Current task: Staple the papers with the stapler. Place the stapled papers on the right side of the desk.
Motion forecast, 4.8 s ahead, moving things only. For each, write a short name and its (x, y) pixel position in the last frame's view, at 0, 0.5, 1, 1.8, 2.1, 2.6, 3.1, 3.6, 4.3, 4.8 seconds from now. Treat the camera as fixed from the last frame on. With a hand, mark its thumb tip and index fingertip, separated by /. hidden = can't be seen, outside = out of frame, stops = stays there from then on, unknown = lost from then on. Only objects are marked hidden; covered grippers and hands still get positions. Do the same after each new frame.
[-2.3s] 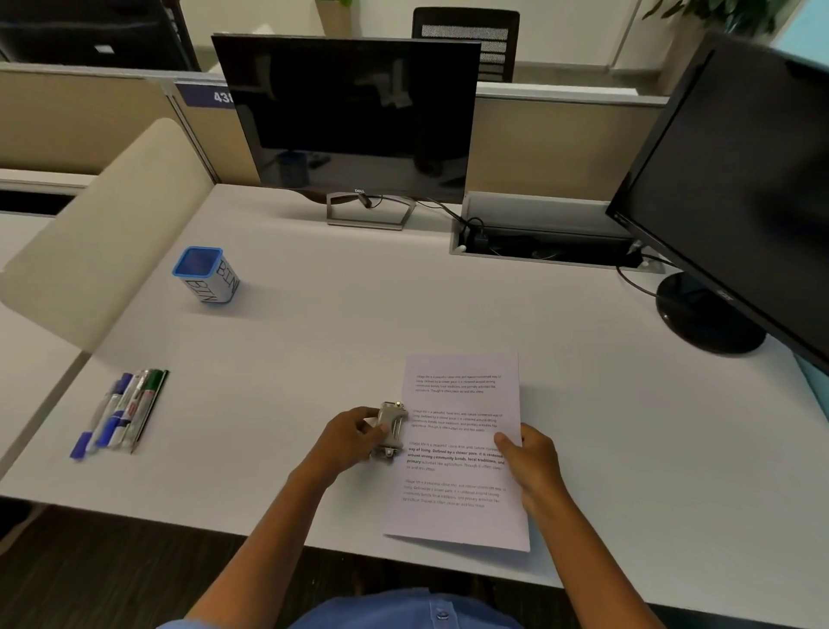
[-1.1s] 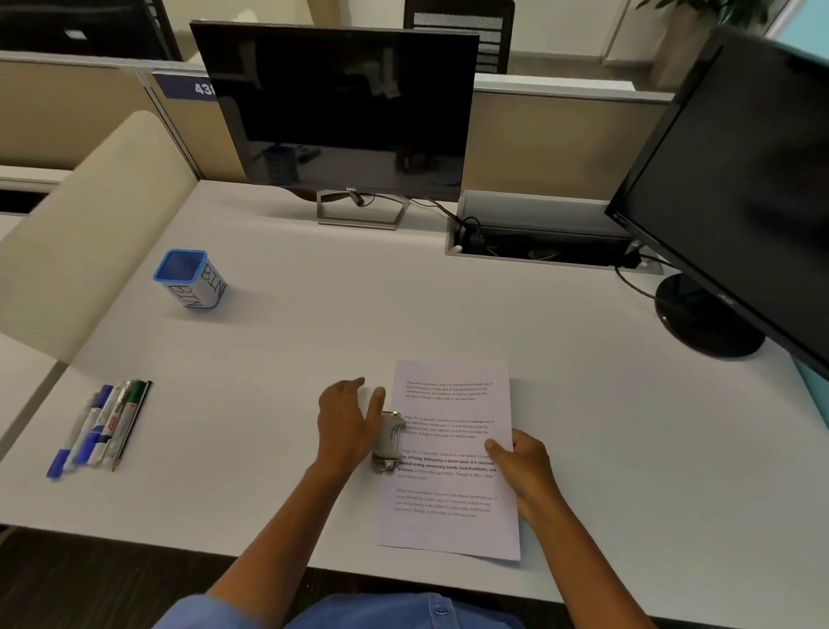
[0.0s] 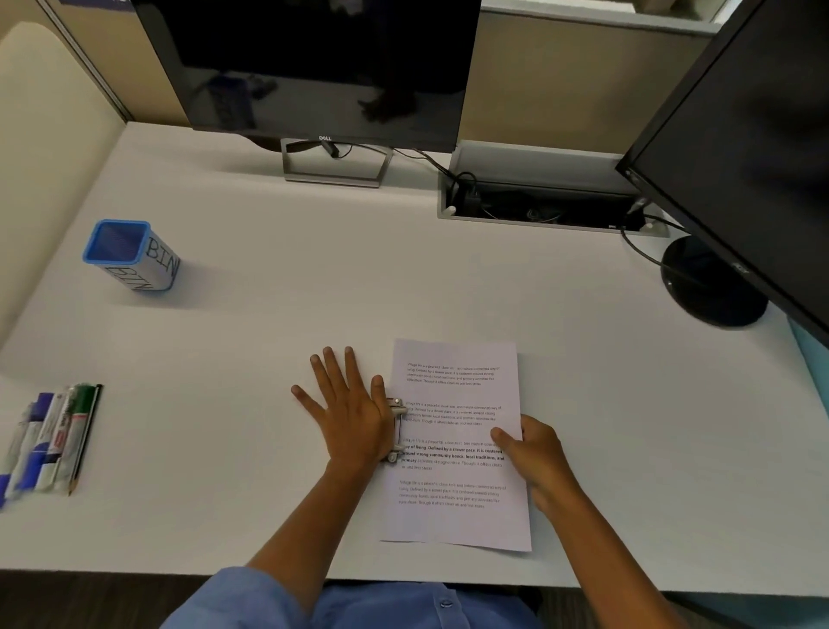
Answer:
printed white papers: (456, 442) (460, 441) (461, 439) (508, 420) (551, 415) (653, 435) (713, 448) (720, 457) (729, 439) (729, 439)
left hand: (373, 381)/(345, 352) (372, 381)/(344, 350) (382, 379)/(347, 356) (445, 398)/(420, 361) (503, 415)/(491, 391) (647, 447)/(644, 419) (740, 473)/(730, 437) (726, 463)/(703, 428) (589, 431)/(561, 379) (422, 417)/(390, 381)
right hand: (495, 428)/(492, 417) (496, 427)/(493, 416) (497, 431)/(495, 419) (559, 425)/(559, 412) (626, 424)/(623, 410) (747, 444)/(751, 427) (818, 457)/(821, 437) (811, 455)/outside (669, 411)/(694, 383) (472, 422)/(484, 371)

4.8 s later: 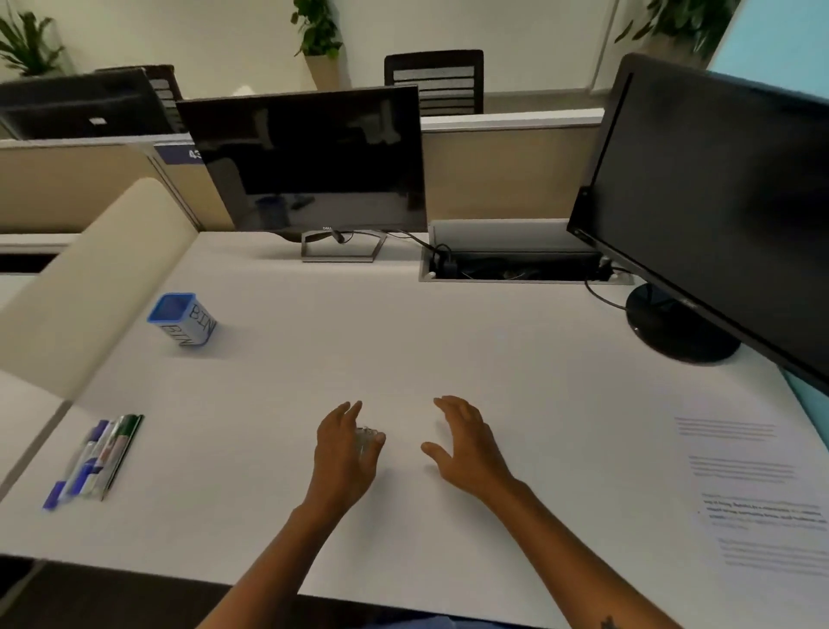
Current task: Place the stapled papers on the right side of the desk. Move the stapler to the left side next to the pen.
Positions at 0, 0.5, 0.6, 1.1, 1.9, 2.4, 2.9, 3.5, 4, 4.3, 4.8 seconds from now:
gray metal stapler (hole punch): (364, 441) (360, 455) (361, 454) (353, 454) (212, 445) (144, 454) (134, 451) stops
left hand: (381, 439)/(357, 408) (341, 455)/(339, 439) (341, 457)/(344, 445) (334, 457)/(346, 439) (182, 450)/(198, 427) (117, 463)/(125, 442) (106, 467)/(110, 449) (207, 414)/(185, 386) (327, 415)/(312, 383) (328, 438)/(314, 411) (323, 454)/(308, 417)
right hand: (426, 444)/(440, 400) (368, 479)/(370, 428) (367, 477)/(370, 428) (358, 476)/(362, 431) (212, 464)/(219, 420) (139, 472)/(152, 428) (129, 469)/(142, 426) (215, 438)/(229, 401) (372, 420)/(377, 397) (387, 440)/(382, 424) (378, 435)/(371, 431)

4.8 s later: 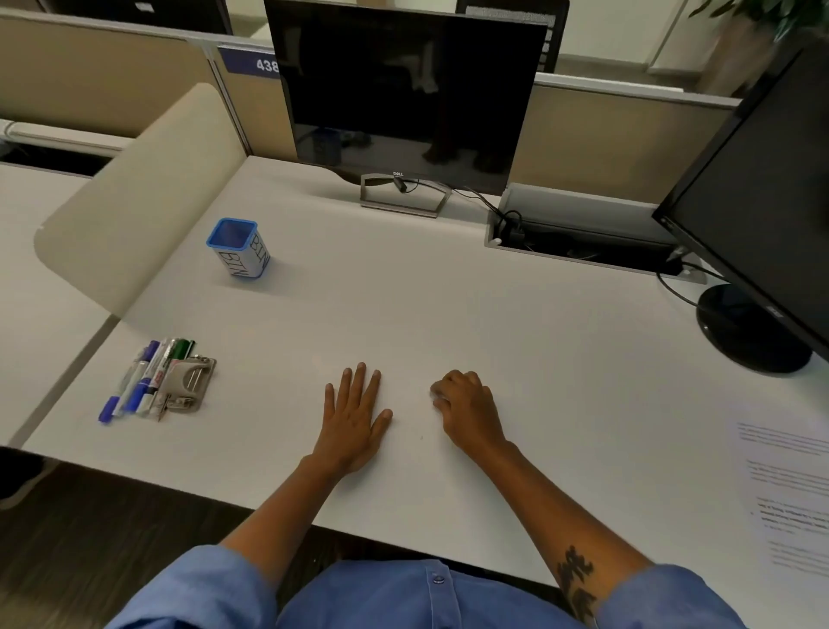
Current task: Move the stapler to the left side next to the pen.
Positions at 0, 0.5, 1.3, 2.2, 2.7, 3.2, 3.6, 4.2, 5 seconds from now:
left hand: (386, 409)/(371, 369) (388, 410)/(372, 370) (388, 410)/(372, 370) (387, 409)/(372, 370) (388, 409)/(373, 370) (386, 410)/(372, 371) (389, 411)/(371, 373) (397, 415)/(376, 392) (399, 411)/(380, 379)
right hand: (445, 397)/(435, 392) (442, 391)/(435, 395) (433, 431)/(428, 436) (427, 433)/(425, 437) (428, 428)/(425, 434) (469, 382)/(457, 385) (392, 313)/(380, 314) (243, 216)/(242, 217) (257, 218)/(256, 215)

